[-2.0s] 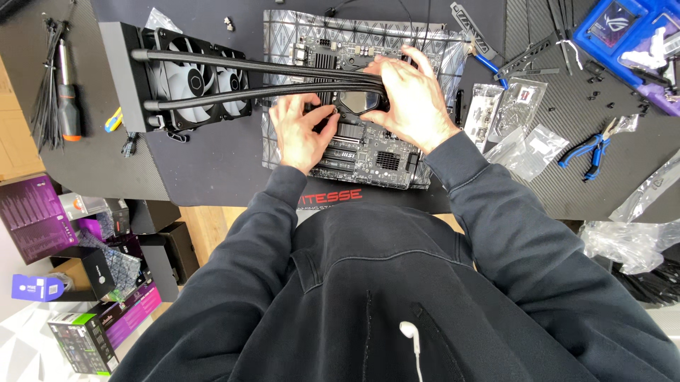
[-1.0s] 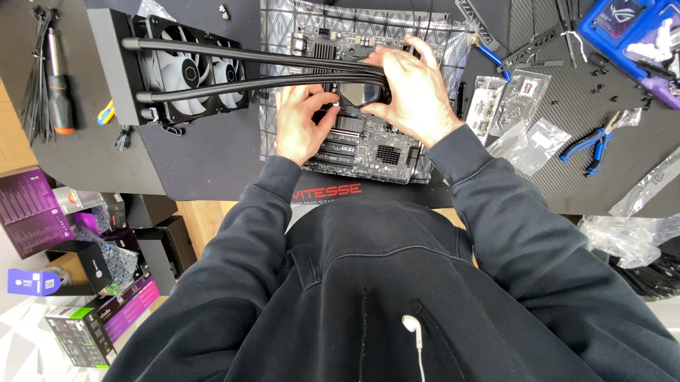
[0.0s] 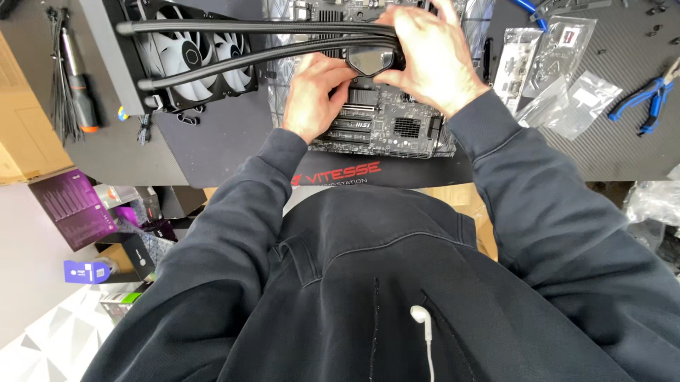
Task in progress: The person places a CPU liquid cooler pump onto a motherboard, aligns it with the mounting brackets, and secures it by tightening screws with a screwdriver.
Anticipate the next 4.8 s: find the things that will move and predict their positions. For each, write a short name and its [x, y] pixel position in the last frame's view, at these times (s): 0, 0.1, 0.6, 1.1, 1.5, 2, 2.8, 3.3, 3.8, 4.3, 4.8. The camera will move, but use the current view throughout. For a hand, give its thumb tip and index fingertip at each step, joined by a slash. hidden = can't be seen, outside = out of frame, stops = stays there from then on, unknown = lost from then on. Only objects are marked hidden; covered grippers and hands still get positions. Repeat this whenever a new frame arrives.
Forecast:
small metal thumb nut: hidden hidden hidden hidden hidden hidden [360, 187] outside [410, 24] stops
left hand: [346, 79]/[353, 74] [339, 83]/[352, 76] [349, 81]/[345, 72] [350, 84]/[344, 68] [335, 96]/[340, 75] [308, 163]/[294, 154] [365, 177]/[370, 186] [313, 153]/[319, 146] [277, 225]/[281, 224] [296, 233]/[298, 231] [301, 232]/[302, 231]
right hand: [375, 87]/[386, 23] [375, 85]/[385, 24] [376, 85]/[386, 23] [377, 86]/[386, 24] [380, 88]/[388, 27] [385, 107]/[422, 44] [349, 199]/[352, 188] [433, 15]/[427, 8] [409, 27]/[407, 20] [411, 30]/[418, 20] [409, 27]/[425, 22]

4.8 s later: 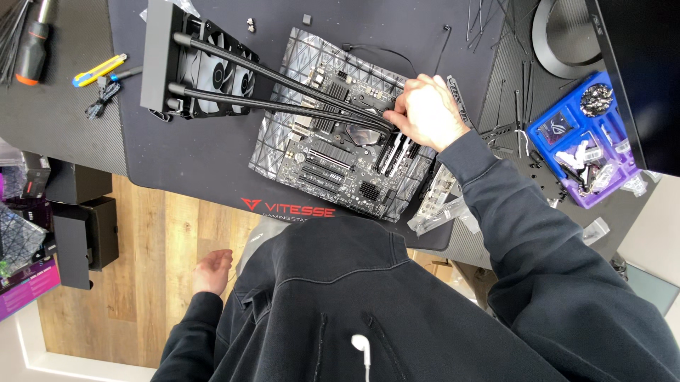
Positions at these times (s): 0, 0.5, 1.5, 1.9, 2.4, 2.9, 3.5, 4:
small metal thumb nut: [251, 21] [251, 21] [251, 21] [251, 21] [251, 21] [263, 33] [297, 18] hidden
small metal thumb nut: [252, 29] [252, 29] [252, 29] [252, 29] [252, 29] [252, 29] [252, 29] [283, 53]
left hand: [231, 254]/[231, 253] [232, 256]/[232, 254] [234, 255]/[234, 253] [235, 253]/[234, 251] [173, 174]/[179, 176] [116, 105]/[128, 106] [44, 94]/[66, 105] [59, 134]/[76, 141]
right hand: [389, 118]/[400, 119] [387, 112]/[403, 116] [421, 110]/[403, 117] [423, 112]/[399, 117] [314, 20]/outside [272, 41]/[270, 35] [302, 26]/[306, 26] [296, 64]/[313, 41]

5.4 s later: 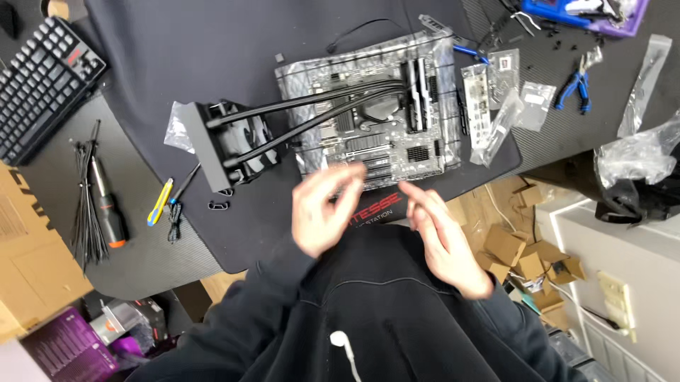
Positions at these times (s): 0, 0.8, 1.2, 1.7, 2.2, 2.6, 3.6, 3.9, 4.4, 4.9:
small metal thumb nut: [361, 170] [358, 83] [363, 85] [362, 81] [364, 85] [361, 83] stops
small metal thumb nut: [404, 187] [436, 152] [433, 148] [430, 142] [428, 137] [420, 121] [405, 118] stops
left hand: [364, 184]/[366, 175] [346, 88]/[354, 87] [342, 91]/[361, 85] [347, 98]/[367, 68] [354, 92]/[367, 81] [361, 88]/[359, 80] [359, 87]/[359, 86] [359, 86]/[361, 85] [356, 88]/[358, 86] [355, 95]/[360, 84]
right hand: [417, 213]/[398, 194] [425, 158]/[427, 152] [422, 156]/[424, 149] [421, 151]/[422, 142] [423, 146]/[420, 136] [415, 130]/[413, 119] [396, 123]/[406, 119] [395, 122]/[404, 118] [389, 124]/[407, 122] [391, 122]/[408, 115]

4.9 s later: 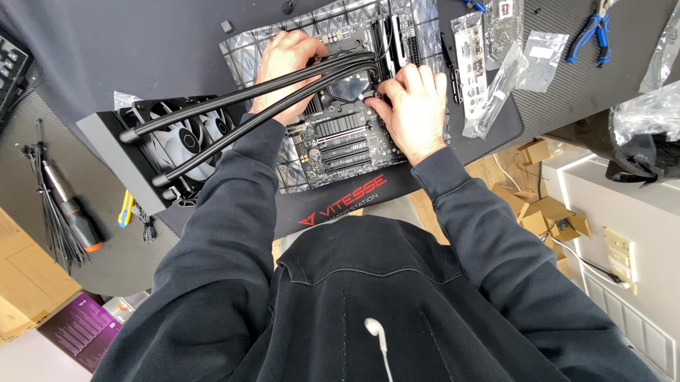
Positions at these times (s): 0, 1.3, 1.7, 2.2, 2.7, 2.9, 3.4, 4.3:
right hand: [365, 101]/[384, 91] [365, 100]/[379, 93] [371, 99]/[385, 96] [363, 101]/[380, 94] [367, 99]/[389, 100] [361, 104]/[387, 96] [368, 109]/[385, 105] [372, 103]/[379, 93]

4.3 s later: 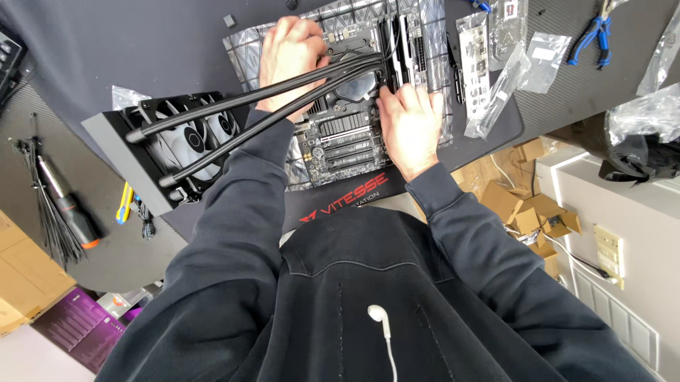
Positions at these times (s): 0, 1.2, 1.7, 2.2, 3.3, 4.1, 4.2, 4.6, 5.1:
black and orange screwdriver: [68, 207] [68, 207] [74, 193] [133, 330] [305, 240] [309, 150] [307, 151] [301, 136] [308, 149]
left hand: [328, 62]/[318, 58] [127, 214]/[108, 216] [93, 203]/[62, 204] [156, 327]/[142, 317] [292, 277]/[277, 239] [301, 166]/[294, 140] [299, 165]/[292, 138] [309, 143]/[295, 132] [295, 163]/[290, 151]
right hand: [376, 103]/[383, 92] [413, 222]/[427, 232] [448, 273]/[450, 272] [415, 289]/[408, 275] [479, 104]/[469, 95] [414, 100]/[408, 76] [414, 98]/[407, 75] [413, 97]/[406, 75] [414, 100]/[404, 80]

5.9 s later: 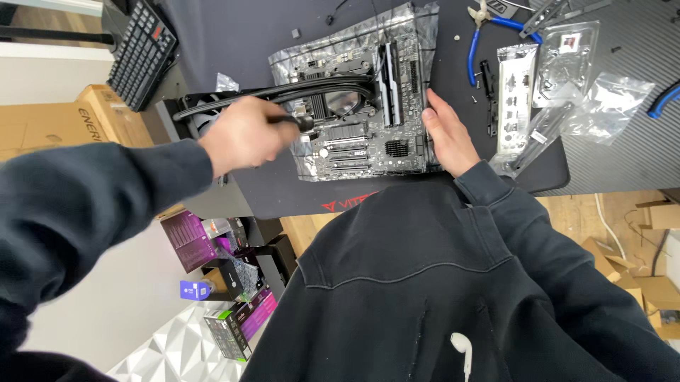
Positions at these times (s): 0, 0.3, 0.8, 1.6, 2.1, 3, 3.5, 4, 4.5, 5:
black and orange screwdriver: [294, 124] [300, 126] [302, 132] [300, 129] [303, 127] [305, 135] [304, 131] [226, 150] [319, 35] [333, 44]
left hand: [287, 147]/[286, 143] [294, 150]/[292, 143] [289, 147]/[290, 139] [300, 147]/[298, 140] [296, 146]/[295, 125] [304, 152]/[280, 134] [305, 145]/[277, 132] [206, 159]/[207, 124] [316, 46]/[297, 9] [330, 57]/[306, 25]
right hand: [426, 110]/[428, 90] [429, 110]/[429, 91] [429, 112]/[427, 93] [434, 113]/[434, 94] [432, 116]/[434, 96] [429, 116]/[435, 94] [430, 117]/[436, 95] [442, 109]/[443, 91] [474, 128]/[465, 154] [468, 130]/[463, 156]

